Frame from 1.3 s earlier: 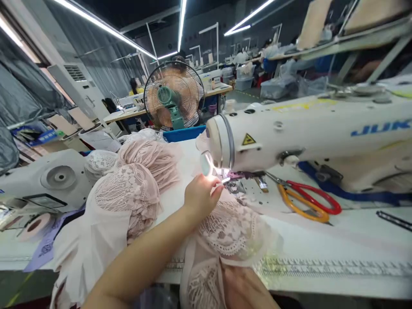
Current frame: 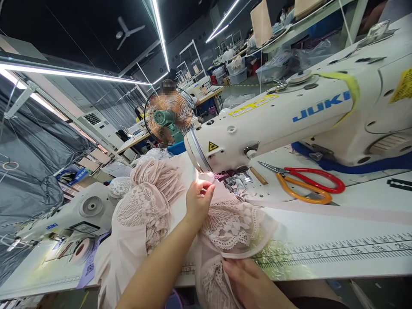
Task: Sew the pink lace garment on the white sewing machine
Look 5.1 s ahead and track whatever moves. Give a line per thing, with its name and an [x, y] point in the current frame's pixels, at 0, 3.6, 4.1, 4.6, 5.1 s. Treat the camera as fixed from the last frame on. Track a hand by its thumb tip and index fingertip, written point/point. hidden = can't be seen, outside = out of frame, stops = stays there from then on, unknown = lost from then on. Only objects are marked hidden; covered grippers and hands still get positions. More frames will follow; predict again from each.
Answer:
left hand: [211, 186]/[213, 188] [236, 216]/[229, 196] [238, 211]/[231, 198] [239, 213]/[230, 199] [237, 212]/[228, 193]
right hand: [226, 258]/[209, 239] [264, 223]/[249, 219] [262, 227]/[252, 225] [256, 227]/[250, 226] [257, 225]/[247, 222]

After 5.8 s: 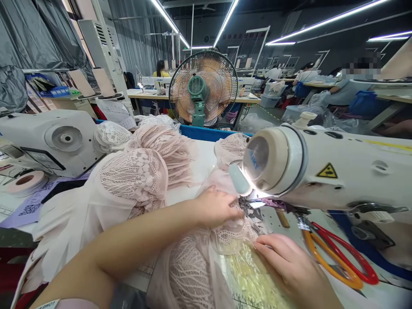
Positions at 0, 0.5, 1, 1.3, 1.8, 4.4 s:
pink lace bra garment: [206, 240] [205, 242] [205, 235] [205, 235] [205, 227] [203, 217]
left hand: [232, 224]/[240, 218] [240, 236]/[242, 234] [234, 228]/[238, 225] [234, 224]/[238, 224] [231, 214]/[238, 214] [208, 166]/[208, 168]
right hand: [264, 252]/[256, 250] [261, 239]/[253, 239] [258, 234]/[246, 225] [258, 234]/[246, 222] [256, 236]/[250, 226] [259, 237]/[256, 231]

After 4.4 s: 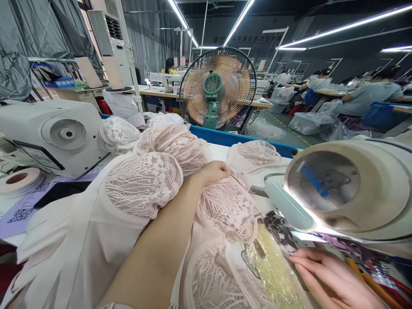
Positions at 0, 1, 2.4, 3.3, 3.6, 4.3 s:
pink lace bra garment: [222, 236] [253, 283] outside outside outside outside
left hand: [228, 174]/[228, 176] [304, 263]/[284, 267] [304, 235]/[294, 232] [309, 229]/[298, 228] [315, 230]/[302, 230] [324, 231]/[309, 226]
right hand: [299, 273]/[292, 263] outside/[311, 291] [389, 263]/[370, 253] [363, 252]/[344, 248] [358, 252]/[337, 239] [385, 279]/[372, 249]

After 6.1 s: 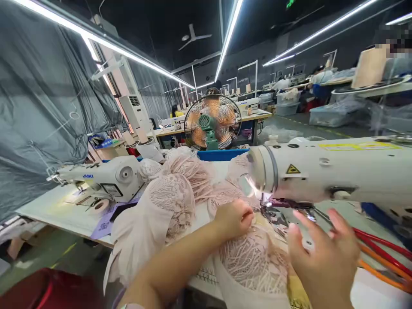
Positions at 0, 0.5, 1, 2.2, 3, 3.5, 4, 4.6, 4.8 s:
pink lace bra garment: [241, 249] [243, 252] [243, 250] [249, 246] [247, 241] [249, 240] [249, 238] [249, 235] [249, 234]
left hand: [250, 216]/[252, 221] [255, 229]/[250, 235] [251, 229]/[255, 232] [244, 222]/[247, 217] [273, 255]/[268, 237] [276, 253]/[267, 233] [279, 244]/[267, 226] [278, 240]/[267, 220] [274, 238]/[266, 221]
right hand: [295, 224]/[296, 213] [272, 227]/[278, 209] [266, 234]/[271, 225] [281, 261]/[272, 252] [281, 266]/[276, 250] [277, 256]/[272, 250] [278, 249]/[274, 245] [279, 245]/[274, 241] [278, 243]/[274, 239]

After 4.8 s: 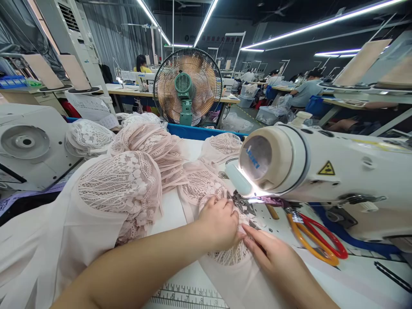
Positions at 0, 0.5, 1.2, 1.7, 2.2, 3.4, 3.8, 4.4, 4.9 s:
pink lace bra garment: [218, 226] [217, 222] [219, 209] [218, 204] [219, 203] [216, 198] [215, 191] [211, 184] [209, 179]
left hand: [247, 234]/[237, 212] [252, 264]/[238, 224] [228, 239]/[221, 200] [218, 213]/[221, 185] [215, 200]/[218, 181] [241, 246]/[241, 225] [229, 227]/[238, 223] [241, 244]/[239, 231] [239, 233]/[238, 217]
right hand: [248, 236]/[240, 228] [253, 241]/[243, 232] [251, 232]/[240, 221] [247, 228]/[238, 214] [245, 229]/[237, 218] [258, 251]/[249, 245] [260, 253]/[249, 245] [251, 241]/[241, 226] [243, 231]/[239, 215]

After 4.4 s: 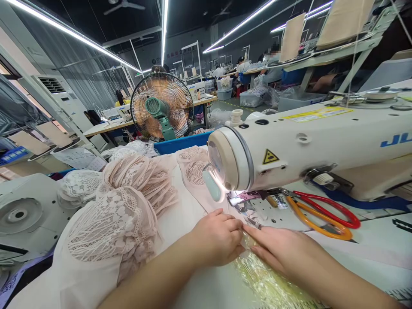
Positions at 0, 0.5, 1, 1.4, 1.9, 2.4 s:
pink lace bra garment: [205, 193] [201, 189] [198, 184] [192, 173] [199, 182] [209, 196]
left hand: [245, 251]/[242, 236] [241, 240]/[237, 221] [235, 235]/[232, 215] [211, 206]/[206, 203] unknown
right hand: [257, 243]/[245, 229] [246, 235]/[240, 217] [255, 245]/[247, 231] [255, 243]/[245, 230] [265, 243]/[256, 248] [267, 249]/[254, 251]

